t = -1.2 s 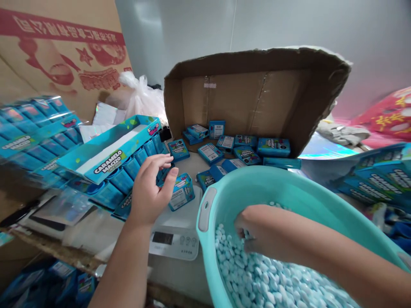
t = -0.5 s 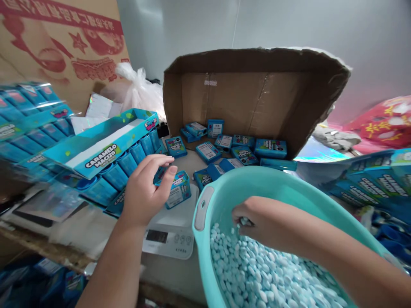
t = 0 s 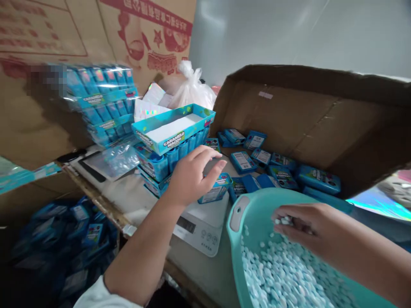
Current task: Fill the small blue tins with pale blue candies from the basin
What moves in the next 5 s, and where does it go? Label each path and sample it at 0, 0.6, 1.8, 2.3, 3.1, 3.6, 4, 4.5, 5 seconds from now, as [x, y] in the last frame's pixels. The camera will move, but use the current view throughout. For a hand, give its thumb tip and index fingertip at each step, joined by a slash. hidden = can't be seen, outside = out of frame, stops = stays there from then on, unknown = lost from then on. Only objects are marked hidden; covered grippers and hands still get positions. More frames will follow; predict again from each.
small blue candy tin: [215, 188] [237, 180] [281, 202] [274, 196] [282, 201] [277, 194] [284, 195] [231, 173] [216, 176]
left hand: [224, 163]/[224, 158] [233, 190]/[243, 174] [274, 221]/[309, 234] [268, 214]/[302, 223] [273, 222]/[315, 232] [271, 216]/[311, 225] [266, 204]/[302, 192] [229, 176]/[230, 157] [221, 175]/[221, 167]
right hand: [274, 227]/[281, 236] [311, 201]/[276, 201] [329, 199]/[296, 204] [326, 202]/[300, 211] [331, 200]/[297, 200] [334, 201]/[296, 205] [287, 226]/[268, 231] [259, 279]/[254, 265] [271, 190]/[261, 184]

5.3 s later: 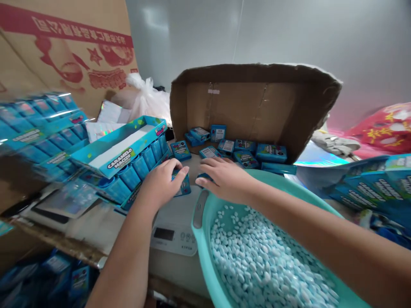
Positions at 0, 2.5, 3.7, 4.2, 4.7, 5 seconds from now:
small blue candy tin: [182, 183] [177, 182] [220, 172] [220, 168] [211, 170] [185, 171]
left hand: [188, 168]/[183, 172] [270, 300]/[270, 281] [216, 188]/[248, 186] [221, 189]/[245, 185] [210, 177]/[202, 148] [192, 170]/[175, 144]
right hand: [198, 182]/[198, 174] [197, 186]/[204, 188] unknown

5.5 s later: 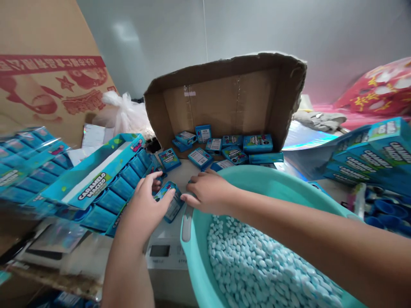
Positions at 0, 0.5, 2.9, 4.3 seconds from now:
small blue candy tin: [170, 201] [172, 201] [173, 181] [174, 201]
left hand: [173, 188]/[162, 173] [166, 178]/[161, 171] [176, 188]/[161, 171] [164, 178]/[162, 180]
right hand: [181, 198]/[193, 194] [193, 186]/[190, 188] [190, 192]/[192, 194] [189, 191]/[193, 193]

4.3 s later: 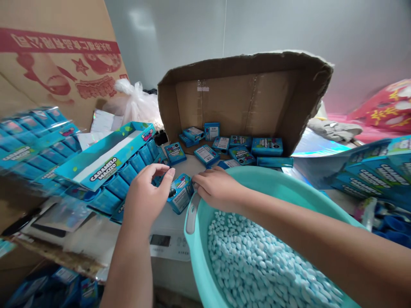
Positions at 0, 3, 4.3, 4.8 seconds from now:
left hand: [173, 169]/[170, 172] [274, 297]/[275, 298] [165, 189]/[176, 185] outside

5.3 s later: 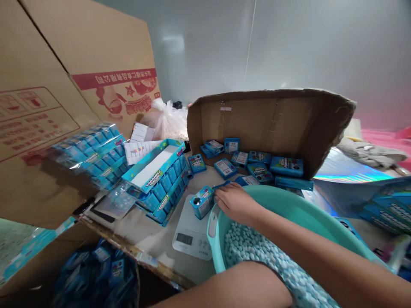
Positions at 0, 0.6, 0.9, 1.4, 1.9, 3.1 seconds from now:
small blue candy tin: [202, 202] [202, 202] [201, 202] [188, 192] [170, 134] [174, 140]

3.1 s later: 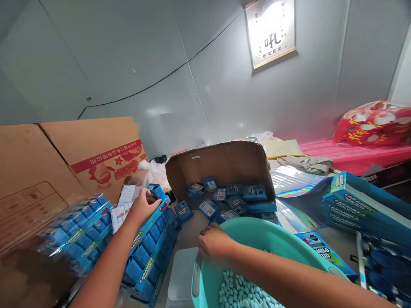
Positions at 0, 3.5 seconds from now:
small blue candy tin: [157, 196] [148, 199]
left hand: [161, 200]/[153, 195] [220, 213]/[217, 216]
right hand: [200, 248]/[203, 248] [257, 294]/[250, 271]

